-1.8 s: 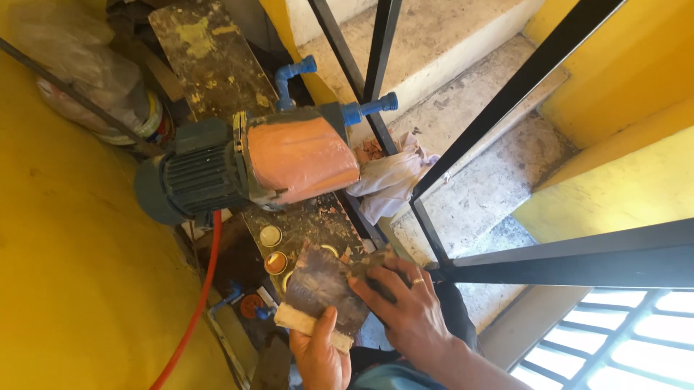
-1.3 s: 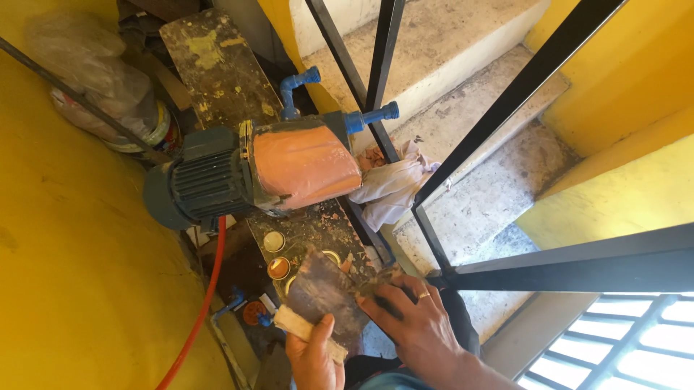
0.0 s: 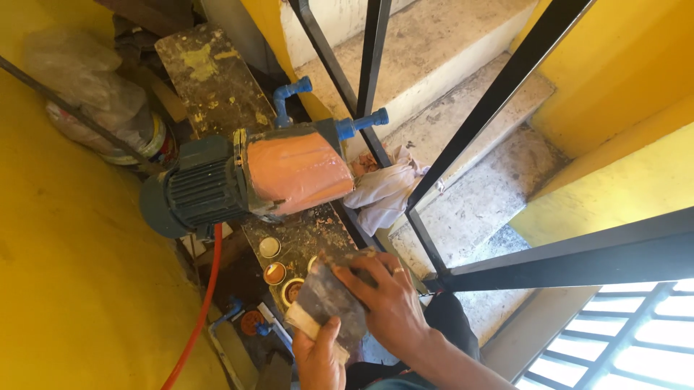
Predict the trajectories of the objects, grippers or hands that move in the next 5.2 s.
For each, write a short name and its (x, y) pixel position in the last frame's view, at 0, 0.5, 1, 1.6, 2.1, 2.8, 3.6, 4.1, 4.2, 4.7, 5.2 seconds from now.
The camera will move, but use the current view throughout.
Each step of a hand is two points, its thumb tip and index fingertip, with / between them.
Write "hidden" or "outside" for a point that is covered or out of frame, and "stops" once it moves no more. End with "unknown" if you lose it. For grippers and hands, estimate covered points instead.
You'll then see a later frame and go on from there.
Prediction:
wide putty scraper with wooden handle: (326, 305) (324, 296) (313, 296) (297, 297) (310, 298) (314, 285) (282, 267) (299, 263) (302, 263) (315, 270) (320, 273)
small dark rectangular sheet: (358, 270) (355, 293) (367, 288) (370, 284) (371, 275) (413, 278) (398, 285) (389, 274) (388, 274) (385, 261) (382, 254)
left hand: (336, 318)/(322, 292) (343, 320)/(329, 294) (324, 317)/(303, 291) (309, 313)/(279, 292) (324, 317)/(299, 289) (329, 313)/(320, 299) (295, 293)/(280, 283) (312, 292)/(240, 274) (315, 294)/(241, 275) (321, 302)/(262, 264) (327, 304)/(276, 256)
right hand: (369, 302)/(339, 273) (355, 314)/(328, 284) (375, 312)/(341, 285) (376, 312)/(349, 280) (382, 310)/(349, 281) (425, 303)/(405, 278) (415, 322)/(385, 293) (404, 314)/(369, 282) (404, 312)/(369, 281) (402, 298)/(366, 273) (396, 286)/(364, 262)

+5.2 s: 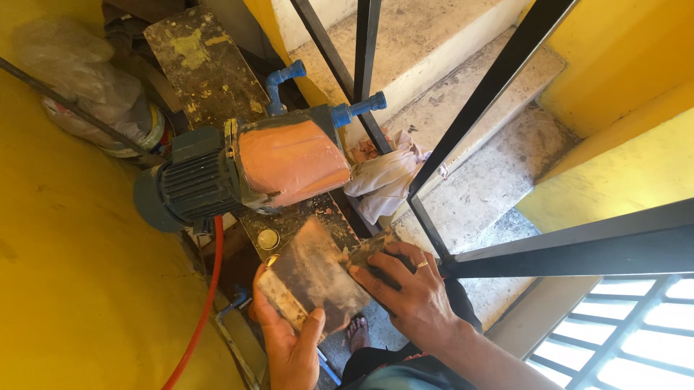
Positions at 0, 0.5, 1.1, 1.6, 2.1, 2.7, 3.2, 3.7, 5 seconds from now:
wide putty scraper with wooden handle: (311, 280) (321, 282) (319, 283) (315, 292) (319, 293) (316, 297) (299, 313) (300, 319) (307, 325)
small dark rectangular sheet: (375, 259) (368, 247) (361, 243) (357, 208) (377, 289) (359, 290) (409, 219) (404, 269) (394, 250)
left hand: (319, 312)/(266, 264) (322, 315)/(273, 269) (319, 312)/(270, 269) (318, 319)/(276, 272) (314, 310)/(280, 272) (315, 313)/(282, 275) (294, 333)/(263, 287) (297, 337)/(262, 295) (304, 339)/(266, 300)
right hand: (391, 291)/(356, 269) (371, 288)/(344, 262) (363, 282)/(339, 257) (365, 236)/(339, 213) (381, 306)/(362, 288) (370, 308)/(347, 281) (407, 226)/(405, 201) (403, 262)/(399, 255) (389, 248)/(386, 236)

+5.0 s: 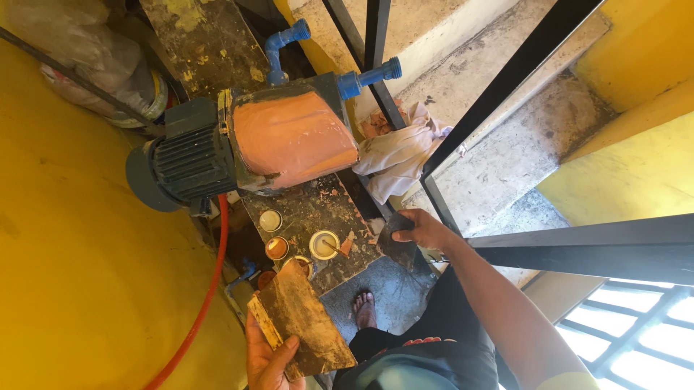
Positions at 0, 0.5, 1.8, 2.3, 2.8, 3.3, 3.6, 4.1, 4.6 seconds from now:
wide putty scraper with wooden handle: (300, 322) (301, 317) (348, 314) (343, 302) (343, 295) (340, 298) (341, 300) stops
small dark rectangular sheet: (398, 239) (414, 247) (368, 277) (365, 273) (367, 269) (365, 270) stops
left hand: (296, 337)/(259, 295) (300, 335)/(262, 292) (371, 328)/(366, 298) (369, 312)/(362, 282) (367, 310)/(363, 278) (364, 311)/(360, 278) (365, 315)/(361, 278) stops
right hand: (392, 238)/(390, 224) (412, 241)/(409, 230) (377, 298)/(376, 281) (370, 296)/(368, 282) (367, 303)/(369, 278) (369, 311)/(371, 280) (368, 303)/(371, 278) stops

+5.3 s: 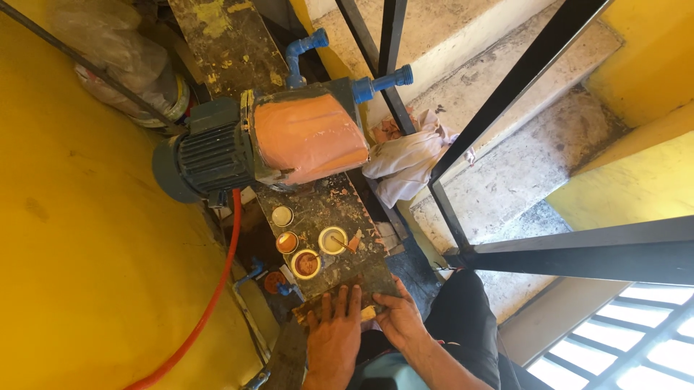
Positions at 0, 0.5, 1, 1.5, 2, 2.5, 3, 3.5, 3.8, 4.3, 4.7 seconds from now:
wide putty scraper with wooden handle: (331, 308) (319, 310) (315, 309) (313, 319) (312, 325) (343, 314) (349, 299) (351, 294) (350, 290) (353, 287) (353, 295)
small dark rectangular sheet: (374, 282) (371, 284) (371, 284) (375, 280) (369, 285) (376, 287) (374, 274) hidden hidden hidden (374, 262)
left hand: (361, 317)/(355, 284) (342, 318)/(339, 288) (339, 321)/(334, 287) (335, 328)/(333, 291) (324, 345)/(322, 299) (359, 328)/(356, 295) (373, 314)/(368, 282) (373, 313)/(368, 279) (372, 308)/(367, 274) stops
right hand: (376, 294)/(379, 273) (377, 294)/(381, 271) (376, 293)/(380, 271) (384, 291)/(386, 273) (375, 305)/(363, 283) (374, 298)/(378, 278) (371, 296)/(370, 274) stops

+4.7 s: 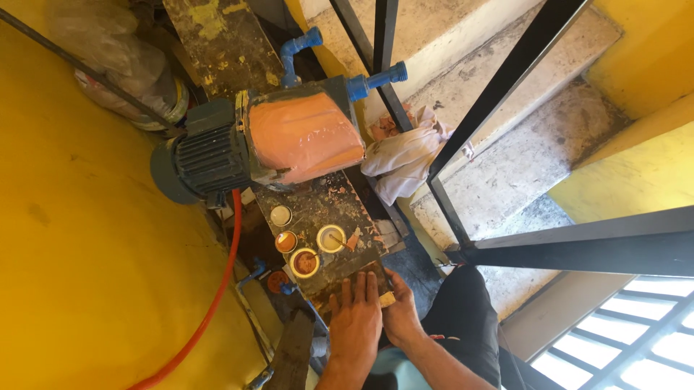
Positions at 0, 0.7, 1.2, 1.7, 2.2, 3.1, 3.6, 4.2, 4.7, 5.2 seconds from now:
wide putty scraper with wooden handle: (351, 291) (335, 293) (329, 300) (323, 299) (333, 299) (346, 294) (345, 279) (328, 295) (339, 306) (347, 298)
small dark rectangular sheet: (373, 259) (375, 272) (375, 273) (375, 273) (376, 270) (376, 266) (381, 264) (376, 271) (377, 269) (379, 266)
left hand: (373, 303)/(366, 270) (360, 304)/(352, 275) (352, 310)/(347, 282) (346, 313)/(341, 280) (356, 307)/(349, 279) (371, 303)/(360, 269) (368, 290)/(361, 262) (349, 314)/(345, 279) (360, 316)/(357, 286) (370, 306)/(363, 278)

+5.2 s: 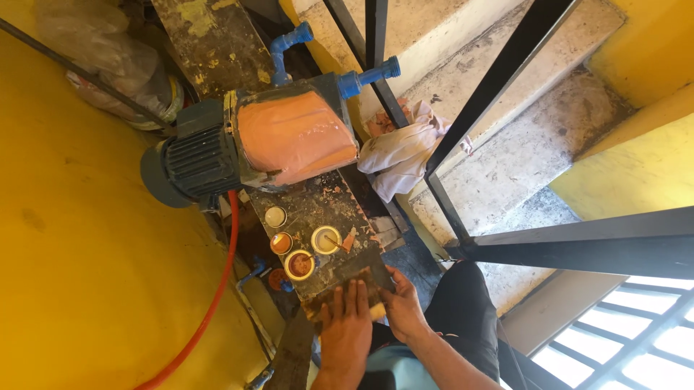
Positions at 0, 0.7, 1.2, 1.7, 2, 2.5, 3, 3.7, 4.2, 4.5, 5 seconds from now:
wide putty scraper with wooden handle: (342, 302) (347, 280) (348, 291) (338, 322) (325, 317) (325, 317) (334, 321) (344, 325) (364, 332) (356, 333) (316, 308)
small dark rectangular sheet: (374, 269) (376, 265) (386, 278) (429, 286) (425, 288) (418, 296) (416, 292) (424, 293) (410, 282) (418, 249) (444, 275)
left hand: (365, 311)/(358, 282) (370, 291)/(364, 261) (367, 304)/(361, 272) (349, 338)/(351, 310) (339, 339)/(342, 310) (337, 339)/(342, 310) (347, 343)/(352, 314) (355, 352)/(363, 324) (376, 362)/(381, 335) (367, 363)/(373, 336) (300, 312)/(287, 291)
right hand: (375, 288)/(375, 267) (372, 296)/(373, 268) (373, 296)/(375, 270) (438, 299)/(440, 279) (451, 320)/(427, 305) (436, 324)/(419, 313) (429, 324)/(416, 311) (455, 314)/(426, 312) (422, 311)/(407, 301) (437, 266)/(426, 265) (458, 276)/(455, 254)

